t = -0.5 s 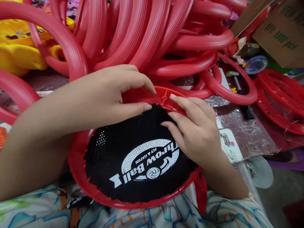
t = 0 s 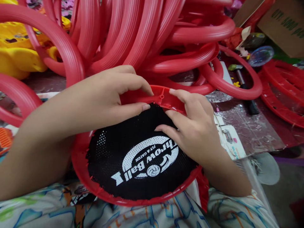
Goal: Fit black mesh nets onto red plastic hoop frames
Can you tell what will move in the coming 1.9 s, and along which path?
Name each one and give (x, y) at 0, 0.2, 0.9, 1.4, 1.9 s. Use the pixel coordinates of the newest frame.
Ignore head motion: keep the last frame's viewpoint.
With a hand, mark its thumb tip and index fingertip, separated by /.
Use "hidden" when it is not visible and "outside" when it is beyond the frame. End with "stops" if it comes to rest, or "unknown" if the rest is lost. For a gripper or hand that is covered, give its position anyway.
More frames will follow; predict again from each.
red plastic hoop frame with black mesh net: (139, 146) (142, 146) (148, 146) stops
left hand: (148, 101)/(152, 95) (150, 102)/(153, 97) (156, 106)/(157, 109) (155, 104)/(165, 99) (149, 102)/(161, 86)
right hand: (156, 125)/(165, 114) (166, 117)/(169, 117) (179, 101)/(181, 108) (179, 100)/(181, 107) (188, 97)/(185, 88)

